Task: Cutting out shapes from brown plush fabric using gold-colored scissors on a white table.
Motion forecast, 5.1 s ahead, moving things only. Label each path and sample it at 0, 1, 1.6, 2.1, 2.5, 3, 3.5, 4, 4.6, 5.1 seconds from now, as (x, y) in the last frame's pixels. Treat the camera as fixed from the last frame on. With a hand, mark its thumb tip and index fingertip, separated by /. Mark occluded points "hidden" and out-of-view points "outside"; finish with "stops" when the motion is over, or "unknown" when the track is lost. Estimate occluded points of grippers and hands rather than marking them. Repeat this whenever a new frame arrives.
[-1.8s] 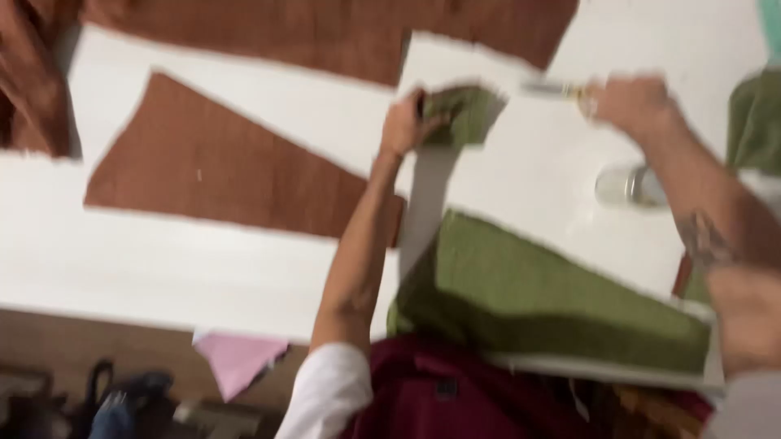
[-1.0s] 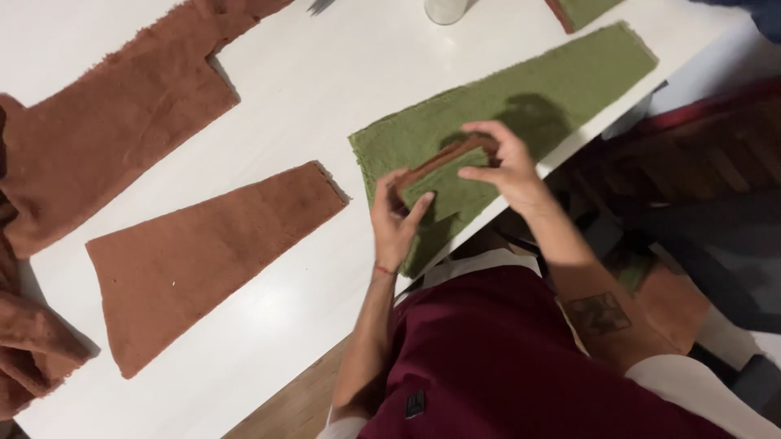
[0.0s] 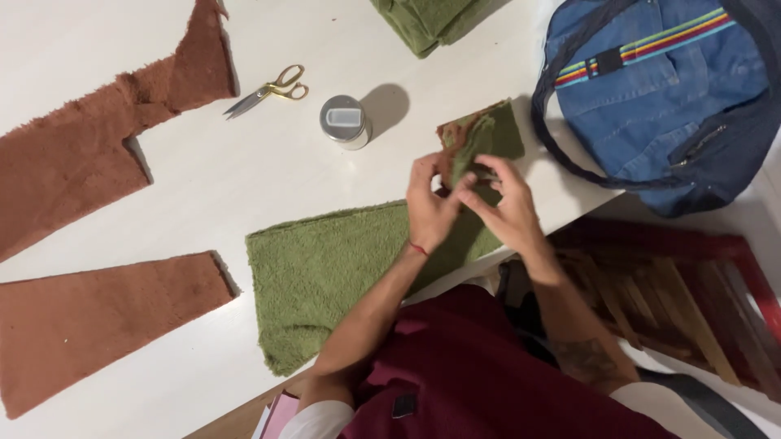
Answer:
small stack of green and brown fabric rectangles: (465, 152) (490, 136) (494, 134) (491, 138) (466, 130) (474, 133) (504, 114) (480, 109) (480, 109) (472, 118)
small brown fabric rectangle: hidden hidden hidden hidden hidden (452, 135) (444, 146) (379, 198) (478, 116) (471, 120)
left hand: (465, 174)/(443, 177) (472, 149)/(461, 145) (481, 157)/(446, 131) (479, 167)/(456, 130) (463, 158)/(454, 149) (461, 152)/(463, 154) (426, 151)/(436, 147) (351, 205)/(364, 203) (447, 133)/(452, 132) (458, 142)/(422, 124)
right hand: (460, 194)/(480, 158) (507, 130)/(514, 109) (504, 137)/(515, 98) (506, 155)/(513, 108) (469, 153)/(483, 131) (465, 168)/(490, 127) (501, 128)/(516, 111) (433, 168)/(461, 122) (498, 110)/(507, 69) (484, 114)/(505, 79)

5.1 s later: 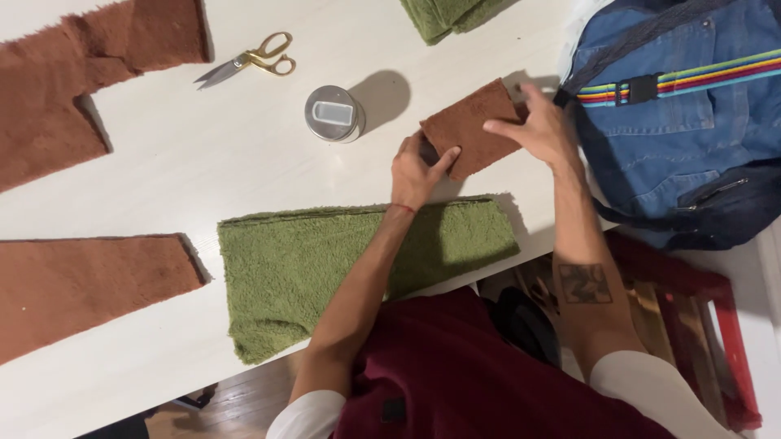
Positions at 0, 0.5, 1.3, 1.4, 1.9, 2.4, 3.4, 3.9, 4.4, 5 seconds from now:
small stack of green and brown fabric rectangles: (473, 129) (479, 211) outside outside outside outside (462, 425) (462, 425) hidden hidden
small brown fabric rectangle: (472, 128) (477, 218) outside outside outside outside outside hidden hidden hidden
left hand: (454, 151)/(418, 123) (450, 229)/(433, 169) outside/(330, 421) outside/(340, 429) outside outside/(459, 407) (301, 438)/(300, 419) outside/(191, 421) outside outside
right hand: (488, 124)/(516, 85) (497, 219)/(520, 159) outside/(366, 416) outside/(373, 427) outside outside outside/(491, 436) outside (158, 384)/(178, 341) (67, 333)/(44, 293)

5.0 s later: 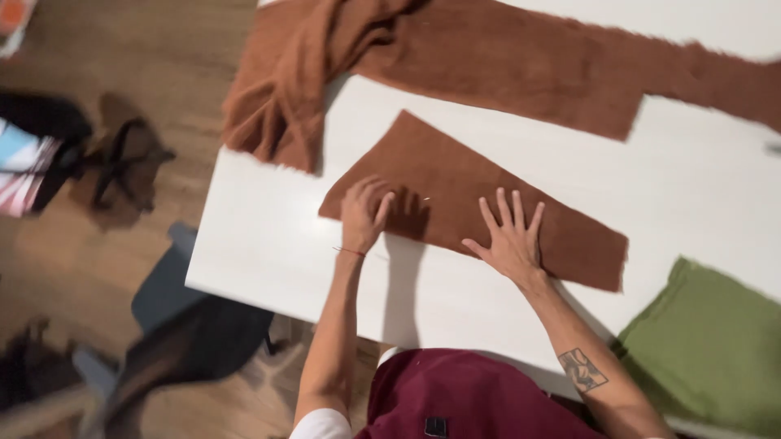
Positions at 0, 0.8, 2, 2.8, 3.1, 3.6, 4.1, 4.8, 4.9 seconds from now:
tapered brown plush fabric piece: (464, 205) (413, 276) (424, 295) stops
large brown plush fabric: (409, 43) (409, 43) (468, 66) (415, 131) (417, 142) (414, 149) (438, 210) (434, 190) (430, 181)
left hand: (390, 199)/(386, 191) (365, 247)/(356, 213) (343, 159)/(346, 142) (258, 242)/(271, 231) (293, 275)/(298, 242) (293, 280)/(297, 265) (280, 280)/(285, 273) (222, 243)/(218, 231) (227, 220)/(227, 210)
right hand: (466, 243)/(486, 200) (415, 295)/(437, 250) (644, 70)/(648, 42) (451, 245)/(447, 205) (477, 229)/(477, 188) (492, 217)/(497, 203) (596, 414)/(602, 396) unknown

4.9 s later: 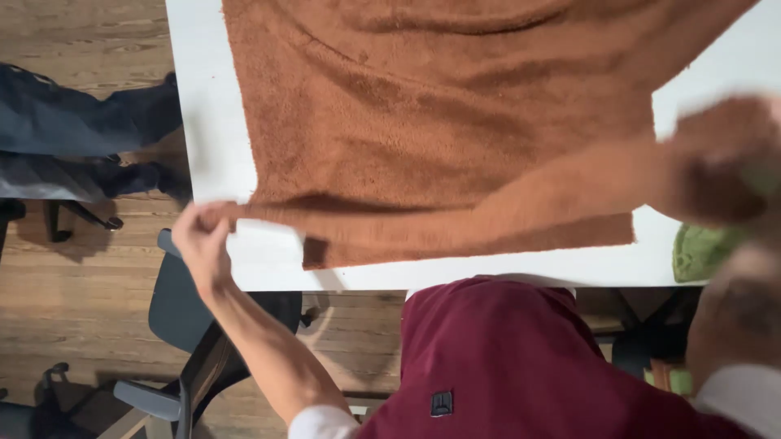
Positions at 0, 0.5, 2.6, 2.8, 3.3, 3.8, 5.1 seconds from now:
large brown plush fabric: (451, 98) (440, 72) outside outside outside outside outside
left hand: (231, 211)/(227, 200) (272, 148)/(252, 134) outside (268, 6)/outside (233, 32)/outside (206, 77)/(202, 83) (226, 120)/(200, 110)
right hand: (705, 128)/(700, 82) (615, 62)/(657, 5) unknown

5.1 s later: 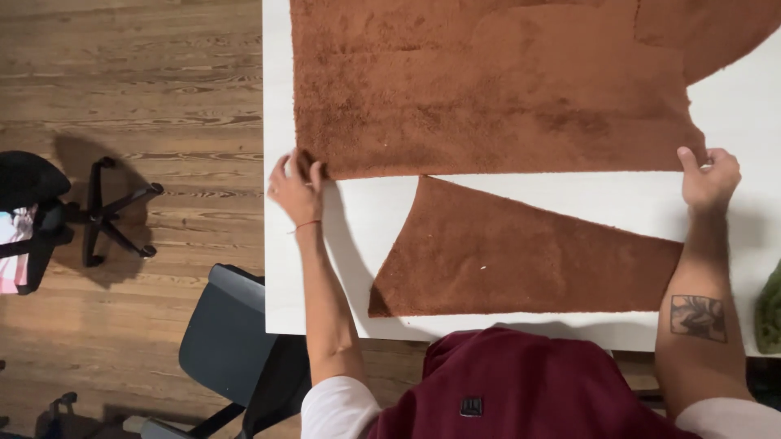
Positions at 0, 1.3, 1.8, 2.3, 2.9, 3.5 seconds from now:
tapered brown plush fabric piece: (525, 259) (519, 252) (501, 222) (474, 134) stops
large brown plush fabric: (494, 55) (508, 64) stops
left hand: (317, 163)/(294, 152) (393, 232)/(383, 225) (369, 203)/(348, 183) (335, 95)/(319, 72) (346, 127)/(334, 117) (341, 133)/(324, 130)
right hand: (681, 161)/(696, 165) (690, 256)/(718, 232) (654, 225)/(686, 199) (643, 138)/(667, 114) (620, 128)/(642, 108) (621, 130)/(643, 114)

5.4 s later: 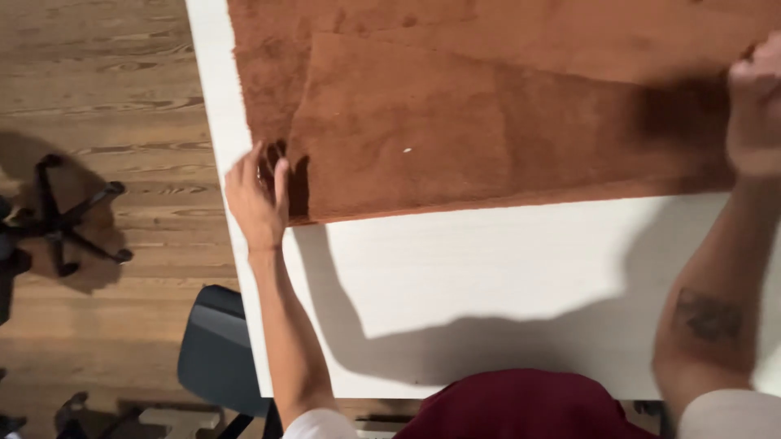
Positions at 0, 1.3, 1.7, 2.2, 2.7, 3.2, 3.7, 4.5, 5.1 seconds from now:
tapered brown plush fabric piece: (470, 137) (470, 137) (470, 137) (466, 153) (487, 208) (478, 216) (487, 215) (488, 211) (485, 205)
large brown plush fabric: (500, 24) (500, 24) (500, 24) outside (519, 58) (521, 84) stops
left hand: (285, 162)/(258, 144) (535, 229)/(543, 220) (442, 211)/(423, 176) (278, 213)/(271, 213) (292, 277)/(288, 277) (300, 270)/(274, 255) (306, 251)/(296, 252) (305, 258)/(295, 254) (346, 140)/(325, 136)
right hand: (753, 90)/(756, 89) (761, 60)/outside outside (687, 193)/(728, 195) (726, 247)/(772, 243) (703, 247)/(721, 232) (675, 235)/(722, 218) (665, 247)/(712, 225) (675, 230)/(717, 216)

